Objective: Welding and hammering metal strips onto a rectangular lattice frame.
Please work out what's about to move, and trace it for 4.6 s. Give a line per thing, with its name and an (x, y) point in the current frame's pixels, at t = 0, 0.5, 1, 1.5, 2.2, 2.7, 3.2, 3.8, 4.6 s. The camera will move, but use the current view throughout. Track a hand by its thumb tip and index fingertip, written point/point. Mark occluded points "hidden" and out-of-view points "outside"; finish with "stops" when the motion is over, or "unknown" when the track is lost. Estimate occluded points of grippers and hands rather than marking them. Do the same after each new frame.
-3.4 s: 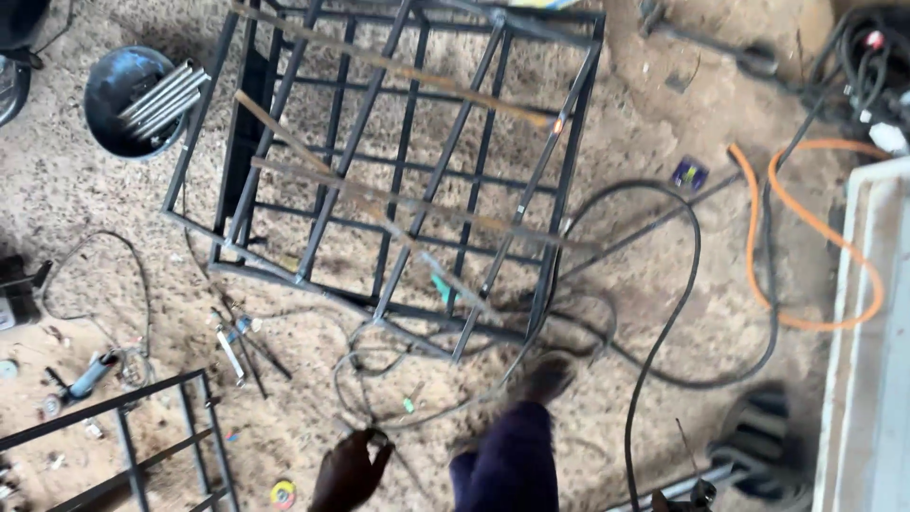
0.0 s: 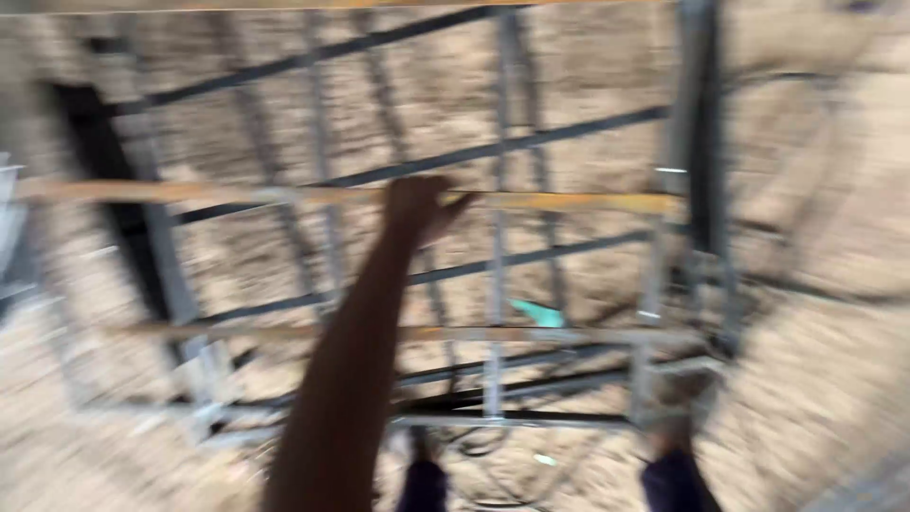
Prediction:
rusty orange metal strip: (355, 195) (414, 207) (334, 219) (368, 203) (375, 215) (369, 209) (353, 228) (368, 222) (353, 222)
welding electrode holder with rod and cable: hidden hidden hidden outside outside hidden hidden (718, 485) (647, 346)
left hand: (478, 202)/(450, 188) (484, 204)/(453, 210) (374, 212)/(339, 214) (391, 199)/(350, 199) (464, 207)/(429, 178) (498, 153)/(477, 179) (487, 170)/(472, 205) (491, 170)/(477, 209) (485, 166)/(473, 183)

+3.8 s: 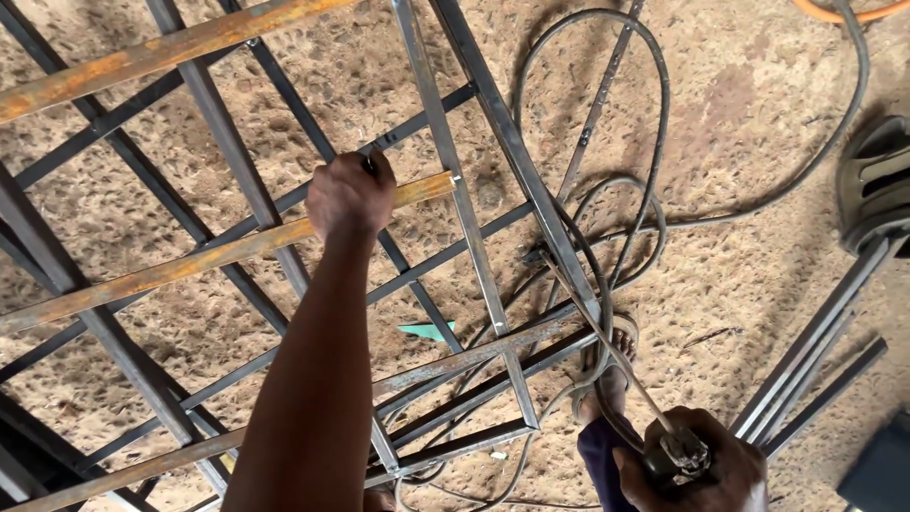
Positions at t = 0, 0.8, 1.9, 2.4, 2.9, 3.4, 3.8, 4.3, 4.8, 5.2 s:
rusty orange metal strip: (220, 255) (211, 258) (207, 257) (208, 259) (188, 264) (181, 252) (178, 251) (180, 254) (188, 254) (193, 260)
welding electrode holder with rod and cable: (678, 455) (566, 323) (597, 267) (581, 265) (570, 266) (564, 263) (562, 257) (572, 274) stops
left hand: (377, 151)/(375, 199) (368, 149)/(367, 170) (317, 128)/(299, 115) (324, 137)/(301, 126) (313, 132)/(298, 128) (318, 124)/(298, 121) (314, 125)/(294, 119) (311, 124)/(296, 112) (325, 124)/(298, 115) (327, 128)/(302, 123)
right hand: (621, 452)/(655, 443) (546, 326)/(566, 307) (554, 306)/(572, 309) (545, 304)/(563, 302) (540, 303)/(550, 286) (530, 298)/(554, 297) (524, 295)/(544, 291) (530, 313)/(555, 317) (536, 306)/(557, 304) (538, 311)/(561, 310)

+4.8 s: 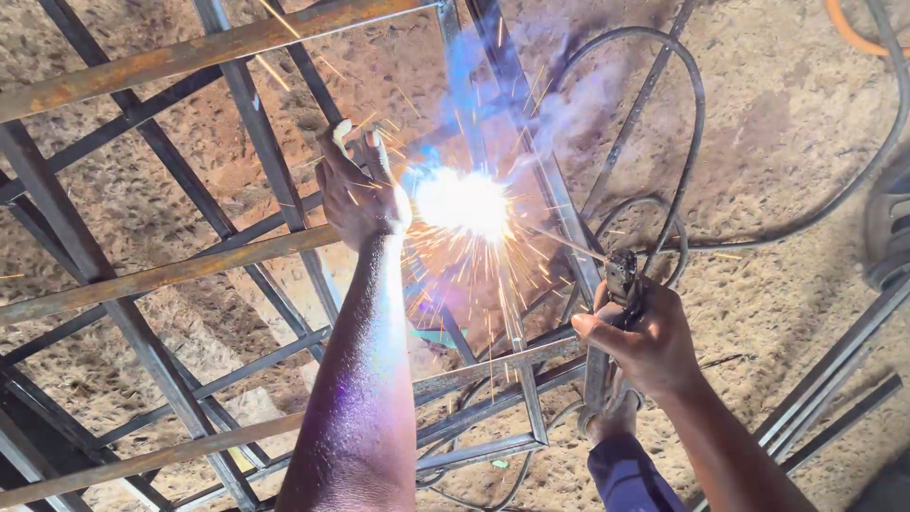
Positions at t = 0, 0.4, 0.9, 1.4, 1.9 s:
rusty orange metal strip: (235, 259) (239, 265) (234, 274) (239, 279) (240, 278)
left hand: (372, 132)/(344, 122) (375, 136)/(347, 130) (368, 143)/(351, 134) (375, 148)/(348, 142) (374, 151)/(352, 143)
right hand: (580, 321)/(601, 320) (581, 327)/(604, 326) (583, 326)/(615, 332) (581, 324)/(604, 323) (583, 324)/(614, 331)

